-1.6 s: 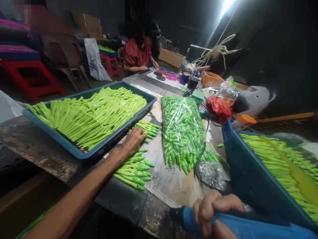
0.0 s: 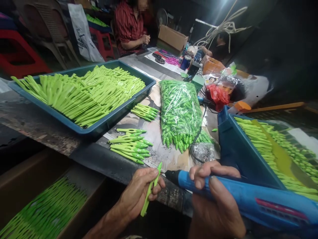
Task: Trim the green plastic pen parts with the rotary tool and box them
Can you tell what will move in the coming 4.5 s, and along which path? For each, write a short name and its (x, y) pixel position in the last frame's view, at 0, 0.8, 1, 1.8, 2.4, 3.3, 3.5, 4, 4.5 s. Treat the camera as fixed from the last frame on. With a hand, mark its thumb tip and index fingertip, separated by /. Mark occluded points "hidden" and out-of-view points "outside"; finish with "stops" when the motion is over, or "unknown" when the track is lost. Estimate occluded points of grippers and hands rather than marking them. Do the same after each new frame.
blue rotary tool: (243, 198) (249, 204) (250, 204) (238, 203) (237, 203) (232, 204) (231, 203) (231, 202) (228, 201)
green plastic pen part: (151, 189) (150, 190) (149, 192) (143, 195) (142, 194) (142, 194) (141, 196) stops
left hand: (160, 170)/(162, 181) (158, 170)/(159, 177) (154, 171)/(157, 177) (145, 172)/(150, 178) (145, 173)/(149, 178) (145, 173)/(150, 179) (145, 174)/(149, 179) (144, 174)/(148, 180) (147, 181)/(145, 184)
right hand: (214, 181)/(220, 173) (228, 189)/(232, 178) (228, 189)/(232, 179) (212, 185)/(217, 176) (210, 185)/(214, 178) (204, 185)/(209, 178) stops

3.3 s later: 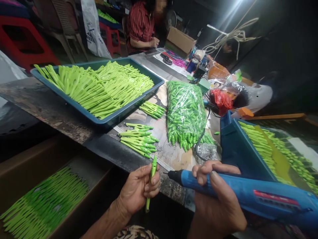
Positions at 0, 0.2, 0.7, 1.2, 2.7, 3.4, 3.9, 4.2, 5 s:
blue rotary tool: (239, 191) (239, 190) (239, 191) (236, 189) (221, 189) (201, 188) (190, 186) (188, 185) (182, 183)
green plastic pen part: (151, 183) (150, 185) (149, 185) (150, 186) (132, 203) (132, 194) (133, 192) (133, 192) (133, 190)
left hand: (154, 165)/(159, 170) (153, 165)/(158, 171) (153, 165)/(157, 172) (156, 172)/(153, 175) (141, 188)/(144, 191) (141, 181)/(138, 187) (142, 180)/(139, 187) stops
right hand: (214, 175)/(219, 170) (213, 175)/(217, 170) (211, 175)/(216, 169) (212, 176)/(216, 170) (197, 174)/(201, 166) (180, 175)/(185, 167) (171, 175)/(176, 164) (168, 175)/(173, 165) (155, 172)/(165, 166)

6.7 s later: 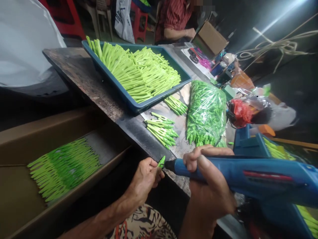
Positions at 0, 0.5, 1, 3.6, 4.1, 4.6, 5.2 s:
blue rotary tool: (234, 175) (227, 169) (249, 190) hidden (261, 181) (265, 179) (264, 174)
left hand: (166, 165)/(159, 169) (166, 166)/(160, 169) (164, 168)/(159, 171) (172, 112)/(173, 113) (171, 115)/(172, 115) (170, 113)/(172, 115) (186, 105)/(182, 107)
right hand: (201, 158)/(210, 155) (192, 152)/(201, 155) (214, 176)/(225, 167) unknown

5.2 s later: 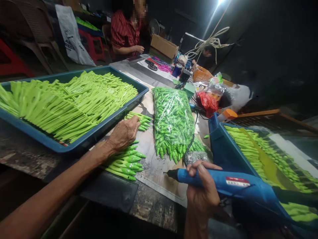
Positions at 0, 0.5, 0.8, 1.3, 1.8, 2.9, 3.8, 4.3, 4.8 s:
blue rotary tool: (226, 183) (225, 180) (227, 181) (240, 200) (249, 217) (251, 217) (254, 215) (254, 216) (249, 214)
green plastic pen part: hidden (148, 177) (145, 197) (152, 209) (157, 205) (157, 203) (159, 200) (161, 203) (160, 204)
left hand: (139, 124)/(139, 125) (154, 166)/(154, 177) (157, 176)/(155, 187) (162, 187)/(159, 196) (162, 186)/(165, 190) (162, 186)/(162, 189) (160, 182)/(167, 181) (162, 185)/(166, 184) (160, 189)/(163, 186)
right hand: (200, 166)/(207, 165) (202, 163)/(206, 162) (204, 165)/(207, 165) (213, 179)/(218, 176) (224, 196)/(232, 193) (225, 197)/(232, 192) (229, 196)/(235, 192) (228, 195)/(234, 193) (225, 194)/(230, 190)

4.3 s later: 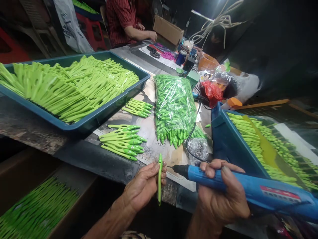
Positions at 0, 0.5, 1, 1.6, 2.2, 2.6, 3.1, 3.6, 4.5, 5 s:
blue rotary tool: (246, 187) (242, 185) (242, 186) (241, 186) (243, 189) (242, 188) (240, 187) (241, 189) (233, 188) (227, 189)
green plastic pen part: (160, 179) (159, 180) (155, 179) (153, 185) (153, 185) (154, 185) (154, 182) (153, 188) (147, 196) (136, 192)
left hand: (161, 165)/(165, 164) (160, 168)/(163, 165) (156, 168)/(159, 167) (158, 174)/(158, 179) (157, 174)/(157, 180) (163, 176)/(162, 173) (163, 174)/(160, 172) (159, 179)/(162, 180) (155, 186)/(155, 183) (143, 182)/(140, 183)
right hand: (223, 171)/(229, 168) (220, 169)/(225, 166) (218, 169)/(225, 168) (220, 171)/(225, 166) (221, 172)/(226, 169) (220, 171)/(225, 168) (219, 172)/(224, 167) (218, 173)/(223, 170) (210, 173)/(216, 168) (205, 174)/(208, 167)

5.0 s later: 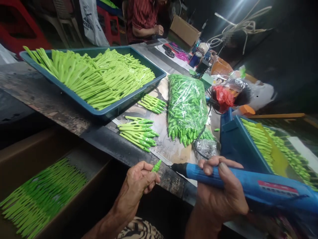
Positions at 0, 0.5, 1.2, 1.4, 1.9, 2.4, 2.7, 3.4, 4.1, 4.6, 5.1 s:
blue rotary tool: (244, 183) (232, 181) (215, 187) (208, 184) (198, 182) (198, 182) (196, 182) (194, 190) (215, 193) (180, 163) hidden
green plastic pen part: (150, 178) (131, 192) (130, 188) (132, 185) (131, 185) (131, 184) (131, 184) (131, 183) (130, 185) (137, 185) (137, 187)
left hand: (157, 170)/(153, 171) (140, 179)/(143, 182) (140, 176)/(135, 177) (140, 173)/(136, 176) (140, 173)/(136, 175) (142, 172)/(136, 177) (142, 172)/(136, 176) (141, 172)/(137, 177) (138, 173)/(137, 178) (142, 167)/(141, 171) (143, 171)/(143, 173)
right hand: (222, 168)/(226, 163) (212, 166)/(217, 162) (194, 172)/(197, 164) (187, 170)/(190, 161) (175, 168)/(179, 159) (176, 170)/(180, 160) (173, 167)/(177, 157) (156, 176)/(167, 168) (188, 180)/(193, 172) (154, 169)/(161, 163) unknown

